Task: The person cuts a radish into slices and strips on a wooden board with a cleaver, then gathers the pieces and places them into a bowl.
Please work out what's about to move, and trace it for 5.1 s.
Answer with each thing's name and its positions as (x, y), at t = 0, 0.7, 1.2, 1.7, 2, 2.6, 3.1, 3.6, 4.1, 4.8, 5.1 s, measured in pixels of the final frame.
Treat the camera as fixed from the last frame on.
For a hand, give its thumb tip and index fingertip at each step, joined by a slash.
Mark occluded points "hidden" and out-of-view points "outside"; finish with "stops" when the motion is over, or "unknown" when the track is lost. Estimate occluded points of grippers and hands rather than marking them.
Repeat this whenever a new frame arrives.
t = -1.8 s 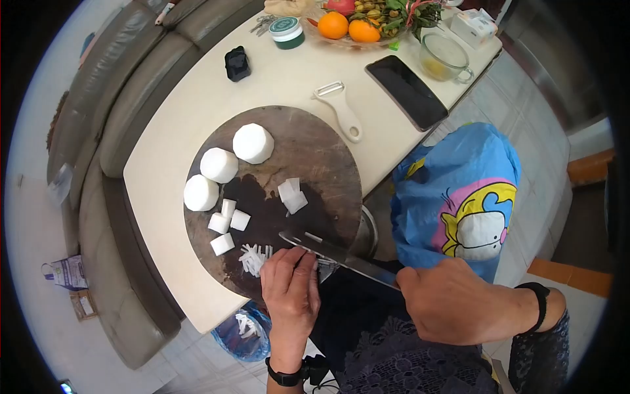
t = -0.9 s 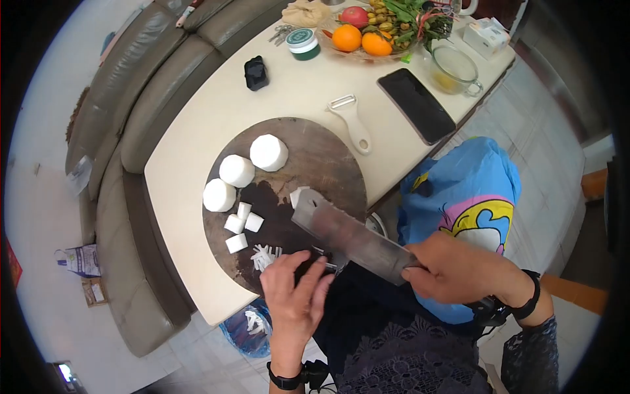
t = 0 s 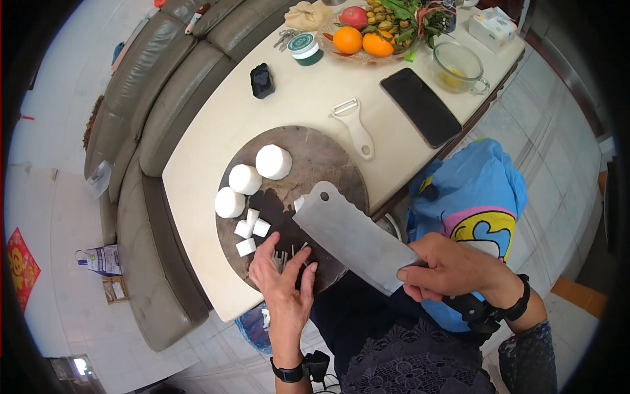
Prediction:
steel cleaver: (362, 241) (359, 244) (356, 242) (355, 244) (350, 244) (363, 236) (370, 223) (377, 218) (372, 241) (353, 298) (358, 304)
left hand: (311, 268)/(306, 250) (280, 278)/(280, 273) (281, 268)/(281, 257) (285, 275)/(288, 267) (276, 264)/(271, 246) (269, 266)/(265, 255) (275, 253)/(273, 246) (306, 220)/(303, 211) (321, 282)/(325, 271) (319, 301)/(319, 289) (317, 297)/(318, 289)
right hand: (401, 278)/(421, 295) (399, 280)/(418, 297) (398, 281)/(418, 296) (399, 283)/(413, 295) (395, 285)/(409, 300) (403, 276)/(408, 289) (407, 269)/(415, 284) (410, 264)/(419, 279) (408, 283)/(415, 283) (411, 341)/(411, 322) (418, 349)/(417, 326)

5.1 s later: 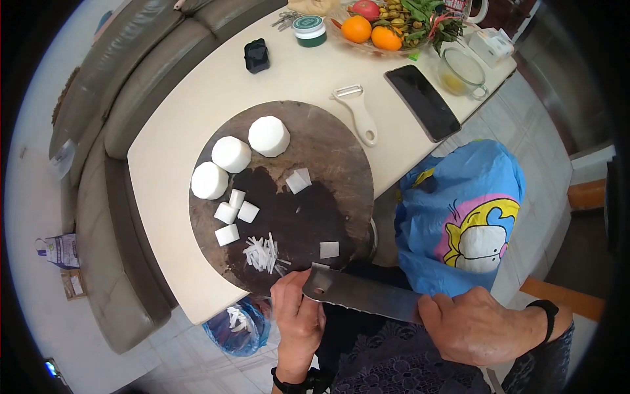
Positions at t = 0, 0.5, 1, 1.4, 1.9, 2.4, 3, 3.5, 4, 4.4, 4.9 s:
steel cleaver: (370, 296) (348, 292) (354, 294) (352, 298) (347, 295) (341, 292) (343, 295) (358, 272) (342, 268) (321, 270) (335, 245)
left hand: (315, 293)/(319, 283) (311, 296)/(317, 280) (313, 299)/(316, 284) (317, 302)/(319, 286) (320, 303)/(321, 290) (320, 304)/(320, 292) (319, 303)/(319, 296) (325, 284)/(324, 269) (269, 265)/(264, 262) (250, 268)/(247, 246) (250, 269)/(236, 247)
right hand: (440, 336)/(438, 313) (417, 329)/(418, 311) (423, 328)/(422, 310) (424, 330)/(425, 316) (418, 330)/(421, 319) (412, 325)/(412, 313) (414, 328)/(415, 312) (412, 309)/(418, 303) (394, 304)/(401, 303) (371, 310)/(379, 322) (375, 287)/(384, 303)

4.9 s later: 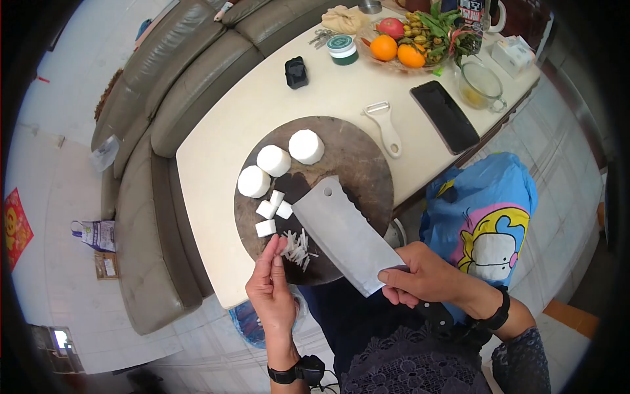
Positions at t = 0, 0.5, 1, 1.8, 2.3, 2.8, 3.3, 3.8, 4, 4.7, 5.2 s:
steel cleaver: (352, 239) (367, 223) (384, 219) (390, 272) (360, 263) (364, 266) (371, 271) (373, 274) (357, 261) (364, 267) (353, 265)
thin square radish slice: (350, 244) (350, 244) (350, 242) (354, 245) (347, 241) (351, 246) (357, 251) (358, 253) (348, 244) (352, 251) (344, 253)
left hand: (281, 255)/(272, 237) (287, 254)/(276, 234) (341, 254)/(348, 239) (339, 275)/(350, 264) (340, 276)/(351, 261) (343, 277)/(352, 262) (344, 279)/(351, 264) (345, 279)/(351, 265) stops
right hand: (383, 279)/(391, 295) (394, 262)/(404, 282) (415, 262)/(424, 276) (453, 309)/(451, 289) (416, 302)/(417, 280) (421, 307)/(420, 287) (429, 308)/(431, 294) (430, 311)/(431, 299) (415, 299)/(416, 288) (423, 303)/(425, 290) (411, 298)/(414, 288)

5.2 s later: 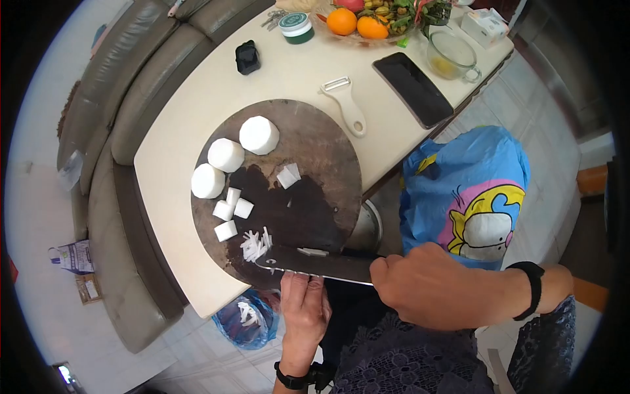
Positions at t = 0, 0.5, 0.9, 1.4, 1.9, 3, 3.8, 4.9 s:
steel cleaver: (325, 266) (314, 229) (337, 180) (355, 160) (352, 156) (366, 138) (367, 264) (354, 258)
left hand: (317, 280)/(320, 266) (258, 256)/(264, 226) (283, 252)/(281, 240) (311, 245)/(314, 231) (311, 230)/(312, 217) (291, 197)/(284, 185) (315, 268)/(306, 257) (322, 287)/(318, 274)
right hand: (397, 296)/(400, 284) (374, 265)/(398, 281) (388, 235)/(402, 259) (395, 212)/(403, 236) (391, 207)/(395, 229) (404, 198)/(414, 221) (443, 296)/(440, 276) (433, 252)/(410, 220)

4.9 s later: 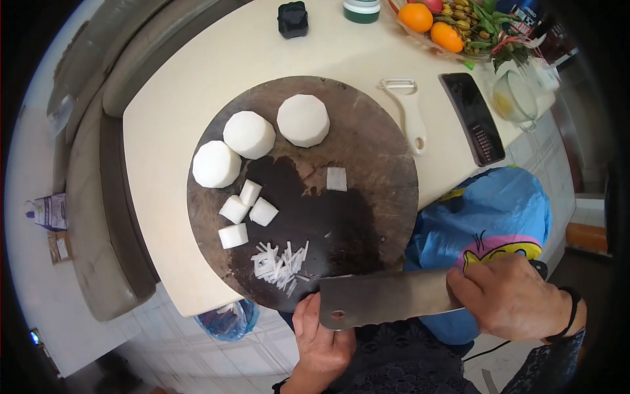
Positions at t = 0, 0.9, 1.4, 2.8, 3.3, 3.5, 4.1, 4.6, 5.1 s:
steel cleaver: (394, 297) (387, 296) (389, 300) (378, 304) (383, 306) (383, 304) (383, 307) (411, 257) (446, 225)
thin square radish slice: hidden (339, 275) (341, 276) (340, 278) (339, 279) (339, 278) (338, 279) (343, 286) (325, 261)
left hand: (342, 316)/(345, 305) (345, 315)/(347, 301) (342, 317)/(347, 298) (341, 320)/(348, 299) (341, 321)/(347, 304) (341, 321)/(346, 304) (341, 321)/(348, 304) (335, 319)/(334, 300) (322, 270)/(323, 261)
right hand: (473, 306)/(463, 273) (465, 312)/(466, 293) (467, 316)/(466, 293) (459, 317)/(458, 301) (464, 322)/(466, 306) (463, 320)/(465, 304) (458, 322)/(459, 308) (462, 295)/(468, 298) (476, 284)/(485, 299)

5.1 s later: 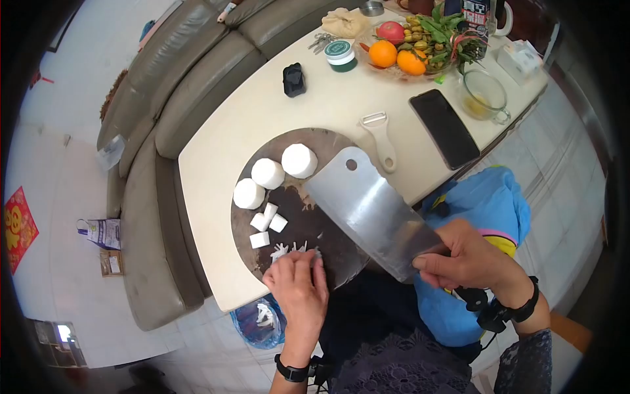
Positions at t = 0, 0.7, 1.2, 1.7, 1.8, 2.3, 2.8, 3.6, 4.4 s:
steel cleaver: (377, 217) (396, 200) (401, 211) (376, 288) (369, 294) (360, 289) (350, 287) (358, 291) (349, 294)
thin square radish slice: (322, 194) (323, 189) (348, 263) (332, 271) (329, 272) stops
left hand: (314, 263)/(311, 254) (327, 211)/(328, 192) (347, 267)/(345, 261) (334, 293)/(328, 281) (330, 297)/(327, 284) (333, 306)/(330, 291) (334, 307)/(331, 290) (335, 307)/(331, 288) (335, 309)/(333, 293)
right hand: (416, 264)/(433, 280) (432, 254)/(448, 273) (436, 263)/(448, 278) (437, 323)/(430, 304) (433, 327)/(426, 304) (420, 308)/(418, 290) (415, 305)/(410, 285) (420, 317)/(416, 297) (418, 317)/(415, 300)

